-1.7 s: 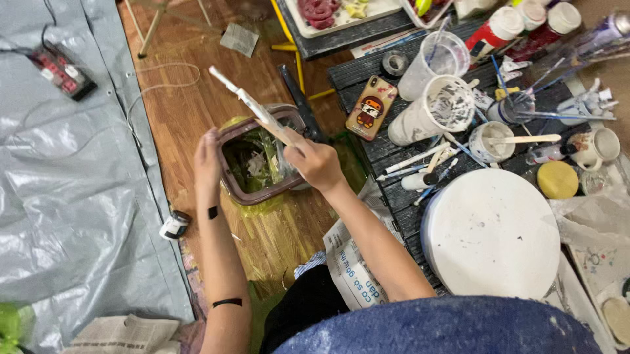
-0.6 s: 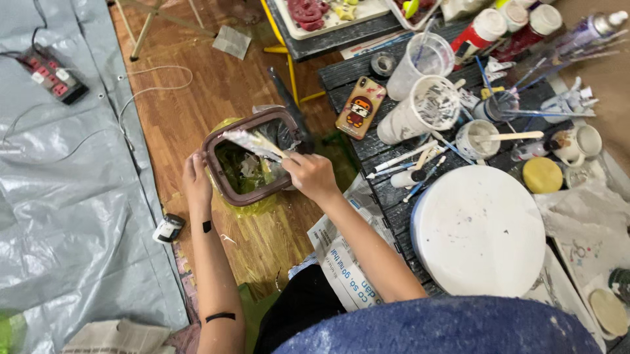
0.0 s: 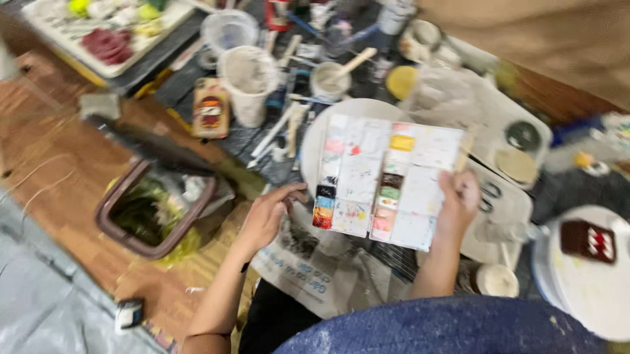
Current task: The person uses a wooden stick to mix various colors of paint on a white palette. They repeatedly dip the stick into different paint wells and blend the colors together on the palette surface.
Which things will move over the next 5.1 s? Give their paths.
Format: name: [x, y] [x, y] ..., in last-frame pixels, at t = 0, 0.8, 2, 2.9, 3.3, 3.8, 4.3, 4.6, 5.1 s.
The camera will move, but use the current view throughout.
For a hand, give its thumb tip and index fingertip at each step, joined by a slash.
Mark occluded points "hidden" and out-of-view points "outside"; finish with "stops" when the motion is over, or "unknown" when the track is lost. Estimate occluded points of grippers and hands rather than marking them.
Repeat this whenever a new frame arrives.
white paint palette: [388, 181] [391, 190] [401, 180] [396, 184] stops
pointed wooden stick: [463, 157] [494, 243] [383, 186] [407, 182] [432, 213] [436, 224] [423, 240] [450, 240] [403, 183]
left hand: [286, 201]/[302, 186] [330, 202]/[345, 191] [356, 209]/[340, 176] [355, 199]/[350, 173] [369, 172]/[368, 171] [365, 173]/[365, 174] [382, 220]/[382, 216] [371, 264]/[369, 260] [345, 215]/[349, 202]
right hand: [440, 176]/[454, 194] [482, 240]/[478, 227] [385, 176]/[381, 176] [419, 172]/[402, 183] [455, 212]/[432, 216] [463, 221]/[439, 227] [452, 232]/[429, 242] [472, 229]/[446, 236] [406, 175]/[405, 179]

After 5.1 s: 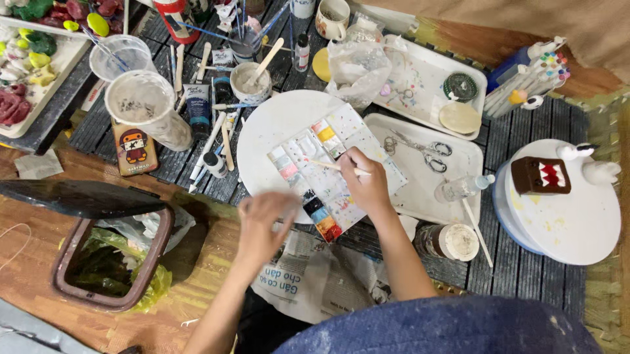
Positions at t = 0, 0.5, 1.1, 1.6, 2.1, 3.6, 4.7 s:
pointed wooden stick: [342, 168] [323, 177] [320, 169] [321, 170] [323, 173] [368, 190] [376, 203]
left hand: [295, 214]/[295, 200] [304, 190]/[268, 142] [305, 191]/[266, 145] [306, 190]/[268, 146] [303, 188]/[271, 147] [302, 160]/[297, 155] [288, 160]/[284, 156]
right hand: [343, 159]/[344, 163] [314, 165]/[319, 166] [320, 164]/[323, 162] [322, 163]/[327, 169] [328, 168]/[331, 173] [383, 191]/[375, 194] [395, 203]/[385, 208]

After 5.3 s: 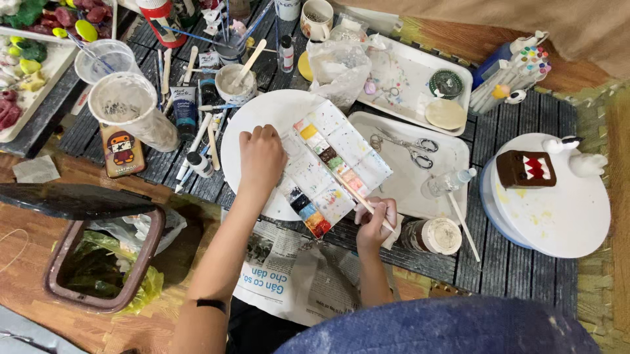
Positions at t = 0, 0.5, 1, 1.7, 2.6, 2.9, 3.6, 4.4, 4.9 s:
pointed wooden stick: [362, 201] [366, 208] [357, 206] [331, 193] [342, 209] [346, 212] [322, 209] [331, 203] [391, 191]
left hand: [279, 148]/[275, 143] [292, 268]/[287, 263] [314, 253]/[267, 183] [304, 235]/[266, 182] [306, 248]/[261, 179] [305, 250]/[261, 179] [303, 252]/[260, 179] [302, 251]/[258, 180] [275, 227]/[260, 187]
right hand: [382, 203]/[372, 206] [374, 200]/[368, 208] [354, 194]/[351, 201] [328, 185]/[334, 192] [339, 202]/[345, 206] [335, 203]/[341, 205] [322, 198]/[329, 203] [325, 189]/[333, 198] [387, 199]/[385, 193]

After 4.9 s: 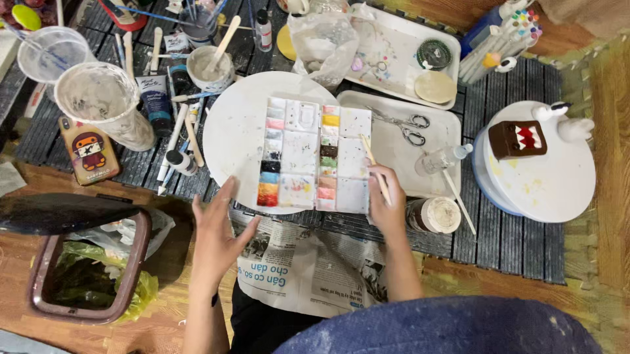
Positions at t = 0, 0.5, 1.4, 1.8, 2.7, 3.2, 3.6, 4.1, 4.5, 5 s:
white paint palette: [315, 155] [290, 160] [283, 160] [287, 161] [278, 161] [281, 166] [281, 166] [285, 165] [283, 165] [279, 168]
pointed wooden stick: [376, 170] [357, 183] [339, 184] [347, 189] [355, 205] [389, 202] [381, 189] [379, 169] [375, 169] [374, 174]
left hand: [261, 222]/[238, 183] [283, 225]/[277, 204] [279, 223]/[273, 203] [276, 222]/[271, 203] [306, 203]/[303, 201] [298, 267]/[292, 260] [290, 262]/[288, 252] [258, 220]/[243, 196] [279, 228]/[238, 192] [267, 220]/[233, 189]
right hand: [373, 179]/[370, 173] [349, 193]/[351, 178] [316, 192]/[323, 187] [325, 196]/[341, 196] [328, 216]/[347, 215] [358, 200]/[367, 203] [372, 190]/[367, 183] [367, 161]/[360, 152] [365, 162]/[358, 159] [362, 166]/[355, 167]

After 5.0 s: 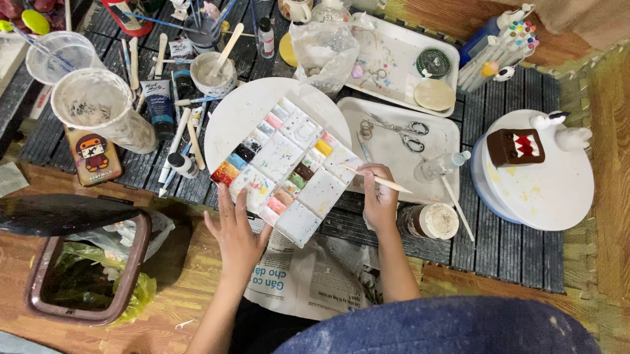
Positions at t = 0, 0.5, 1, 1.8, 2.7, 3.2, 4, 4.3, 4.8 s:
pointed wooden stick: [379, 180] [378, 180] [379, 177] [378, 184] [383, 173] [369, 193] [368, 184] [360, 185] [367, 190]
left hand: [271, 222]/[240, 190] [267, 223]/[239, 188] [266, 224]/[239, 187] [265, 227]/[236, 187] [273, 241]/[229, 180] [318, 229]/[313, 210] [310, 240]/[310, 224] [305, 232]/[309, 218] [305, 232]/[309, 223]
right hand: [367, 172]/[361, 173] [368, 174]/[359, 178] [370, 171]/[360, 177] [366, 178]/[359, 177] [380, 173]/[367, 183] [367, 195]/[356, 197] [352, 180]/[354, 176] [347, 183]/[348, 182] [354, 186]/[356, 186]

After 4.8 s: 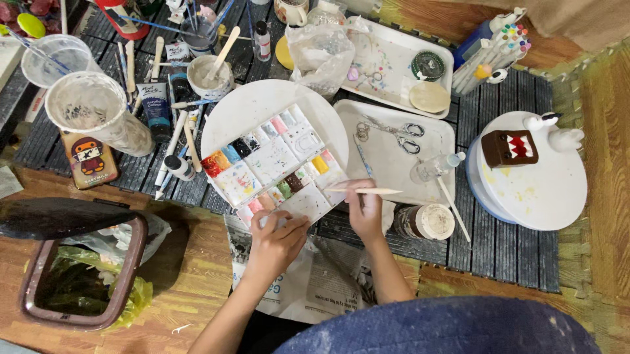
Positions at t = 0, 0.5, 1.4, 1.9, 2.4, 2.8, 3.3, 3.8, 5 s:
white paint palette: [277, 172] [276, 173] [277, 170] [272, 175] [272, 175] [272, 175] [272, 175] [267, 186] [281, 181]
pointed wooden stick: [364, 191] [317, 178] [365, 194] [339, 202] [339, 187] [343, 190] [361, 180] [335, 172] [276, 175]
left hand: [303, 234]/[306, 224] [303, 234]/[306, 225] [316, 233]/[313, 221] [316, 231]/[314, 223] [305, 245]/[303, 244] [309, 227]/[305, 220] [298, 244]/[293, 244] [229, 230]/[228, 226] [238, 218]/[228, 203]
right hand: [351, 187]/[353, 188] [314, 185]/[324, 184] [337, 218]/[351, 212] [323, 220]/[332, 211] [354, 181]/[337, 189] [339, 194]/[334, 190] [346, 182]/[347, 182] [317, 177]/[311, 173] [254, 173]/[264, 175]

